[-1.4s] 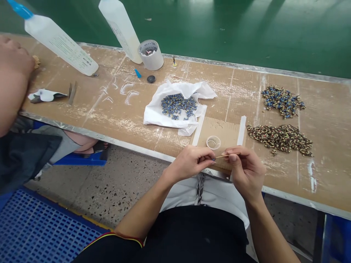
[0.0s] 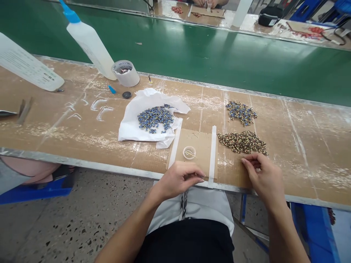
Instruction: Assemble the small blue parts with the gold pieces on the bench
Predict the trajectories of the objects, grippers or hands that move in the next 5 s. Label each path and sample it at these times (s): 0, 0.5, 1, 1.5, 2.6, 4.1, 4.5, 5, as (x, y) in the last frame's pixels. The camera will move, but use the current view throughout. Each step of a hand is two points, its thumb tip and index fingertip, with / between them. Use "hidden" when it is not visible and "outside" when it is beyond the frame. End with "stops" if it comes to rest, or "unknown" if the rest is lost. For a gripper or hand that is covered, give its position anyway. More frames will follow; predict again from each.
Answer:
small gold piece: (242, 159) (216, 173) (207, 172) (205, 174) (201, 177) (204, 176) stops
left hand: (203, 180)/(205, 181) (201, 179)/(205, 178) (200, 176)/(204, 176) (201, 176)/(203, 176) (195, 176)/(196, 182) (200, 178)/(198, 182) (198, 178)/(196, 185) (198, 179)/(196, 184)
right hand: (243, 160)/(244, 160) (221, 175)/(220, 170) (210, 175)/(209, 172) (207, 178)/(208, 179) (202, 179)/(207, 189) (206, 179)/(207, 181) (206, 181)/(208, 187) (207, 181)/(208, 187)

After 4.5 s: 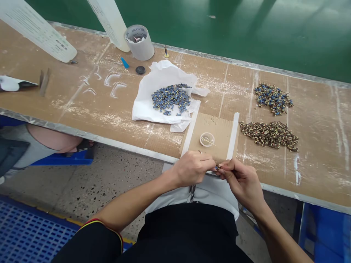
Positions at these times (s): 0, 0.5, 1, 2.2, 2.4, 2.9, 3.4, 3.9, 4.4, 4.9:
small blue part: (217, 167) (217, 168) (216, 167) (219, 172) (221, 174) (220, 168) (220, 167) (218, 169) (218, 166) (256, 137)
small gold piece: (219, 166) (219, 167) (219, 166) (221, 172) (224, 174) (223, 168) (223, 167) (220, 168) (220, 165) (260, 137)
left hand: (212, 166)/(208, 172) (212, 167)/(209, 171) (213, 168)/(210, 172) (217, 174)/(210, 178) (222, 179)/(211, 179) (219, 171)/(212, 175) (217, 169)/(211, 172) (209, 167)/(208, 173) (210, 166)/(209, 172) (183, 133)/(184, 138)
right hand: (221, 170)/(223, 176) (222, 170)/(223, 176) (221, 171)/(220, 171) (224, 176)/(221, 169) (224, 173)/(220, 171) (225, 171)/(222, 168) (224, 169)/(224, 172) (220, 171)/(224, 176) (222, 169)/(223, 174) (260, 141)/(257, 142)

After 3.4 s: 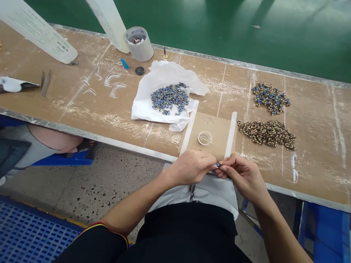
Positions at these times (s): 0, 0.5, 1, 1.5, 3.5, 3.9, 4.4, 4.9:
small blue part: (218, 165) (216, 167) (216, 165) (253, 135) hidden hidden hidden hidden
small gold piece: (220, 165) (218, 166) (218, 164) (256, 136) hidden hidden hidden hidden
small blue part: hidden hidden hidden hidden (185, 148) (188, 153) (189, 153) (195, 155)
left hand: (215, 167)/(209, 171) (207, 165)/(206, 171) (208, 165)/(207, 170) (181, 132)/(182, 137) (185, 149)/(190, 140) (190, 154)/(189, 152) (189, 154)/(191, 154) (195, 156)/(198, 157)
right hand: (221, 168)/(222, 170) (218, 169)/(221, 175) (219, 167)/(220, 172) (256, 139)/(254, 140) (270, 158)/(271, 150) (210, 147)/(205, 147) (208, 150)/(204, 145) (211, 136)/(206, 139)

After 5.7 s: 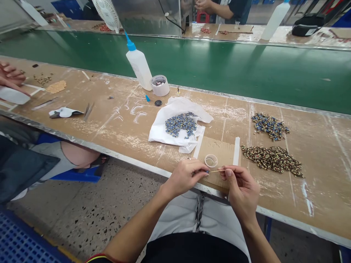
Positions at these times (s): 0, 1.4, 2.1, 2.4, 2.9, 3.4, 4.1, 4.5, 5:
thin wooden toothpick: (217, 171) (215, 171) (212, 160) stops
small blue part: (207, 172) (206, 173) (204, 170) (204, 170) (204, 169) (206, 174) (222, 182) (224, 180) (222, 183)
small gold piece: hidden hidden hidden hidden (252, 169) (245, 171) (236, 179) (228, 180) (224, 182)
left hand: (208, 174)/(210, 173) (207, 175)/(209, 174) (203, 170)/(204, 171) (203, 170)/(204, 171) (203, 170)/(203, 171) (204, 174)/(204, 176) (220, 184)/(222, 185) (223, 181)/(222, 184) (221, 183)/(221, 186)
right hand: (227, 171)/(225, 169) (224, 172)/(223, 170) (264, 167)/(260, 162) (261, 164)/(261, 159) (257, 173)/(252, 166) (246, 171)/(249, 174) (238, 183)/(238, 181) (231, 184)/(232, 182) (227, 185)/(227, 189)

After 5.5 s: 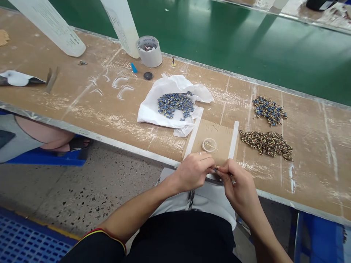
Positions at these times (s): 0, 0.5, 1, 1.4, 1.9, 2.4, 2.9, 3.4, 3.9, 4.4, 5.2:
small blue part: (214, 169) (218, 170) (219, 168) (220, 170) (221, 169) (220, 169) (218, 170) (220, 169) (222, 169) (274, 108) hidden
small gold piece: (217, 168) (221, 169) (222, 167) (222, 169) (224, 167) (222, 168) (221, 169) (224, 172) (227, 170) (277, 106) hidden
left hand: (213, 167)/(212, 174) (218, 172)/(217, 172) (218, 169)/(216, 172) (216, 168)/(213, 174) (217, 169)/(217, 172) (218, 168)/(217, 174) (216, 168)/(213, 174) (220, 174)/(221, 170) (217, 169)/(221, 168) (214, 167)/(215, 172) (170, 118)/(174, 116)
right hand: (221, 171)/(223, 180) (224, 172)/(224, 172) (224, 172)/(223, 171) (223, 173)/(224, 178) (223, 172)/(224, 174) (223, 172)/(222, 175) (222, 171)/(223, 177) (226, 175)/(224, 172) (229, 175)/(227, 171) (277, 106)/(276, 107) (273, 171)/(271, 166)

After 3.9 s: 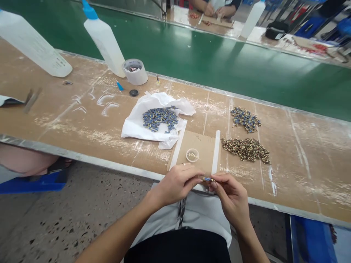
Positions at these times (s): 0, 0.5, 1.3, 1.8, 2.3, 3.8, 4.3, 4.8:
thin wooden toothpick: (192, 155) (192, 155) (192, 155) (192, 155) (192, 155) (192, 156) (203, 167) (201, 168)
small blue part: (207, 180) (250, 118) hidden hidden hidden hidden hidden hidden
small gold piece: (212, 180) (251, 116) hidden hidden hidden hidden hidden hidden
small blue part: hidden hidden hidden (154, 127) (150, 132) (192, 175) (192, 171) (193, 172)
left hand: (202, 180)/(206, 179) (199, 178)/(200, 183) (155, 133)/(160, 130) (150, 133)/(155, 131) (149, 135)/(151, 137) (191, 176)/(192, 177) (192, 174)/(194, 174) (193, 174)/(194, 175)
right hand: (214, 185)/(211, 181) (251, 116)/(251, 117) (256, 177)/(255, 172) unknown

